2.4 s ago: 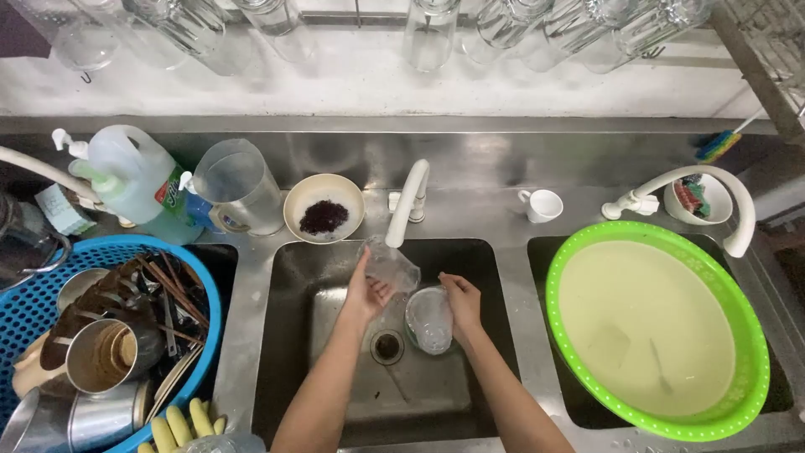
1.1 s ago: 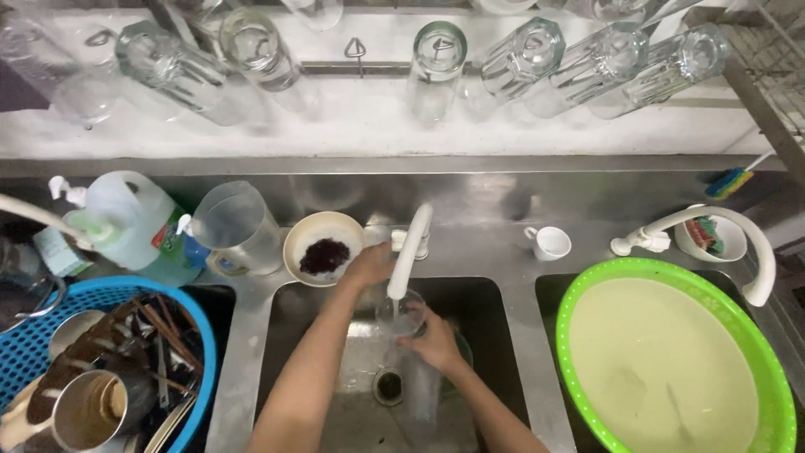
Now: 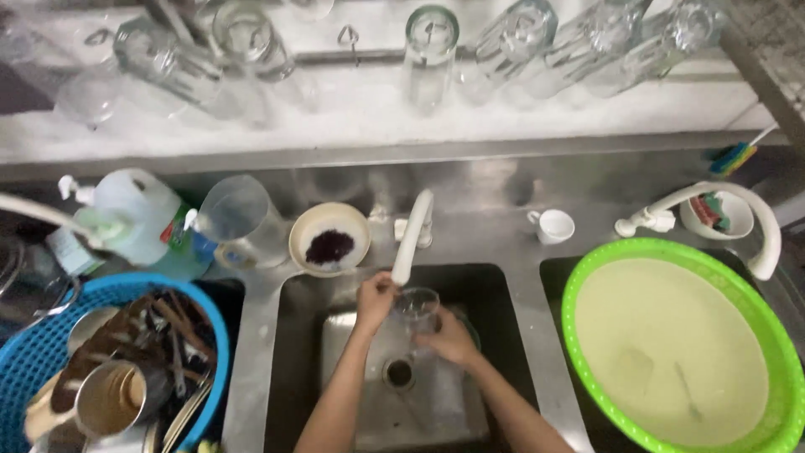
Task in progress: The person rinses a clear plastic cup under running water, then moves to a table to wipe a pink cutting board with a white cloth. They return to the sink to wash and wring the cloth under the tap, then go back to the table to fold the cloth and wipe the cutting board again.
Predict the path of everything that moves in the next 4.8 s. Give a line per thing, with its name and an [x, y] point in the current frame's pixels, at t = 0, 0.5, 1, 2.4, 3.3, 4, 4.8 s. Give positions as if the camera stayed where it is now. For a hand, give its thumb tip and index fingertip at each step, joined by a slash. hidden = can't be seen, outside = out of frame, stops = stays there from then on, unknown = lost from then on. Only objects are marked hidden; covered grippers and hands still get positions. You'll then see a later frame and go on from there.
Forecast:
clear plastic cup: [418, 311] [428, 331] [431, 326] [386, 357] [352, 334] [323, 344] [405, 377]
clear plastic cup: [435, 375] [477, 412] [473, 409] [453, 361] [413, 348] [442, 350] [412, 371]
left hand: [396, 282]/[399, 278] [405, 320]/[407, 316] [429, 365]/[420, 321] [389, 368]/[366, 329] [383, 349]/[351, 329] [358, 348]/[327, 336] [295, 431]/[249, 377]
right hand: [412, 337]/[419, 311] [436, 366]/[436, 324] [424, 364]/[443, 321] [502, 336]/[495, 353] [415, 343]/[418, 336] [457, 344]/[460, 344] [409, 364]/[424, 340]

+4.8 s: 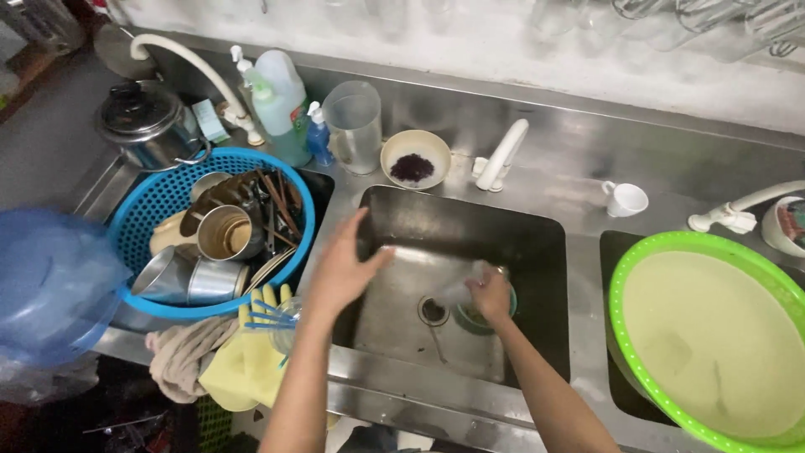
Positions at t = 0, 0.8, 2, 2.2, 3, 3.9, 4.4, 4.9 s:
clear plastic cup: [458, 289] [335, 276] [637, 378] outside outside hidden hidden hidden
clear plastic cup: [465, 286] [344, 279] [640, 389] outside outside hidden hidden hidden
stack of clear cups with blue straws: [289, 327] [297, 328] [491, 288] [587, 361] outside hidden hidden hidden
left hand: [395, 250]/[364, 208] [316, 366]/[286, 315] [488, 332]/[483, 276] [581, 412]/[587, 344] outside unknown
right hand: [466, 277]/[482, 264] [355, 274]/[359, 278] [677, 411]/[672, 412] outside outside unknown

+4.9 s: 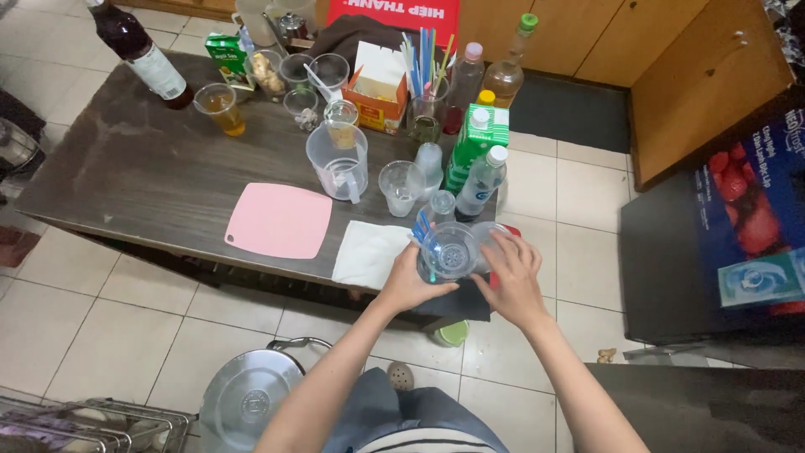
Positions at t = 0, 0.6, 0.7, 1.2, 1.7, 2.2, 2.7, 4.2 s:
clear plastic cup: [491, 247] [491, 244] [496, 240] [530, 252] [479, 248] [486, 247] [478, 248] hidden
clear plastic cup: [492, 245] [492, 243] [497, 239] [530, 253] [479, 249] [486, 249] [478, 249] hidden
white cloth: [370, 254] [370, 254] [370, 254] [370, 254] [370, 254] [370, 254] [370, 254] [391, 255]
left hand: [459, 287]/[434, 229] [461, 295]/[425, 226] [458, 296]/[423, 223] [453, 299]/[425, 226] [457, 297]/[429, 227] [454, 299]/[427, 236] [416, 282]/[410, 237] [379, 249]/[379, 248]
right hand: [476, 275]/[481, 249] [481, 265]/[487, 254] [485, 263]/[495, 259] [556, 254]/[542, 243] [499, 246]/[495, 249] [499, 254]/[499, 255] [515, 220]/[511, 216] [390, 256]/[399, 262]

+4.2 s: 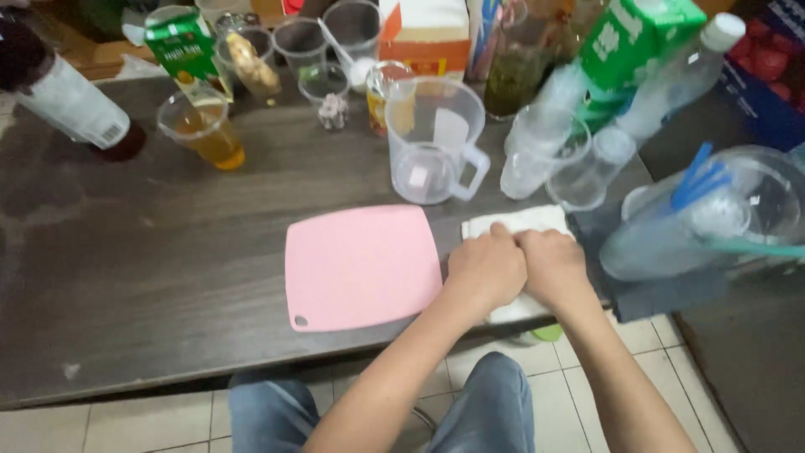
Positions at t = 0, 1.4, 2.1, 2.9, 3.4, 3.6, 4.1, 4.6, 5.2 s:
white cloth: [518, 252] [527, 250] [423, 286] [404, 274] [401, 285] [397, 291] [392, 304] [339, 276] [275, 240]
translucent plastic straw: hidden hidden hidden hidden [728, 176] [742, 189] [354, 249] [337, 265] [351, 280]
left hand: [512, 248]/[501, 249] [421, 227]/[459, 217] [445, 248]/[481, 243] [384, 292]/[418, 280] [388, 263]/[439, 244] [390, 255]/[449, 231] [356, 266]/[427, 227] [302, 239]/[352, 268] [241, 205]/[260, 208]
right hand: [509, 255]/[519, 259] [531, 255]/[525, 255] [683, 222]/[728, 219] [645, 145]/[691, 137] [726, 134]/[750, 142] outside [423, 315]/[420, 303] [414, 328]/[407, 316] [422, 330]/[418, 319]

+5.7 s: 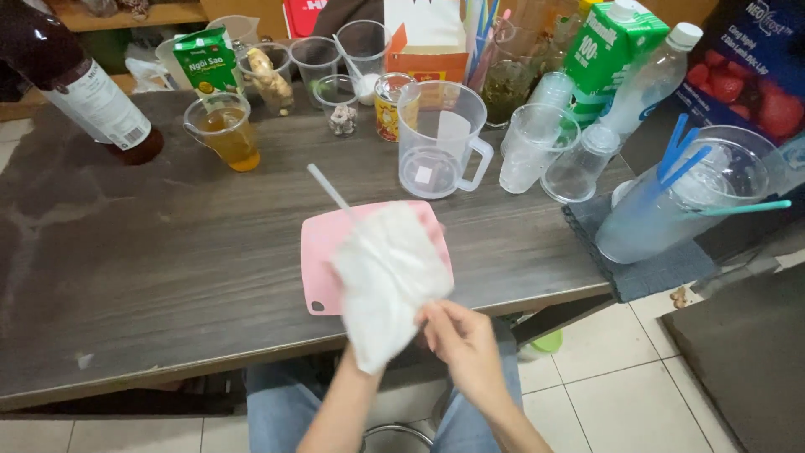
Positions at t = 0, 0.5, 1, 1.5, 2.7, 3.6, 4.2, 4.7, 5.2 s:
white cloth: [387, 279] [343, 252] [275, 228] [385, 280] [372, 321] [302, 171] outside outside hidden
translucent plastic straw: [369, 239] [367, 266] [381, 243] [363, 221] [581, 144] hidden hidden hidden hidden
left hand: [382, 241]/[406, 235] [315, 206]/[356, 236] [214, 182]/[273, 160] [369, 229]/[398, 271] [390, 272]/[403, 307] [294, 112]/[310, 164] outside outside unknown
right hand: [430, 306]/[417, 329] [427, 326]/[440, 358] [440, 317]/[444, 348] [404, 297]/[409, 333] [578, 141]/[561, 138] outside outside unknown

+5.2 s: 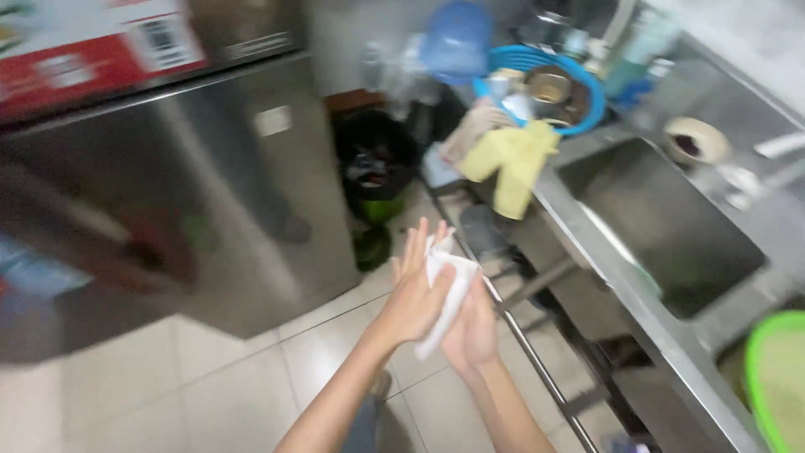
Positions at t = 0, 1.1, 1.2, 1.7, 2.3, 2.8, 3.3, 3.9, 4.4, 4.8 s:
white cloth: [447, 292] [755, 201] [761, 207] [746, 208] [751, 186] [731, 211] [745, 215] [741, 179] [729, 195] [680, 195]
white tap handle: hidden hidden hidden [779, 154] [779, 154] [779, 154] [779, 167] [753, 187] [771, 170] [771, 170]
left hand: [443, 259]/[441, 223] [680, 128]/[699, 139] [701, 161]/[700, 159] [709, 166]/[697, 172] [765, 182]/[746, 183] [757, 182]/[728, 198] [753, 181]/[755, 178] [765, 183]/[736, 189] [704, 179]/[694, 187] [715, 188]/[706, 193]
right hand: [484, 269]/[433, 253] outside outside outside [765, 194]/[774, 201] [768, 197]/[741, 214] [777, 214]/[744, 212] [791, 172]/[746, 186] [793, 183]/[759, 189] [704, 204]/[677, 220]

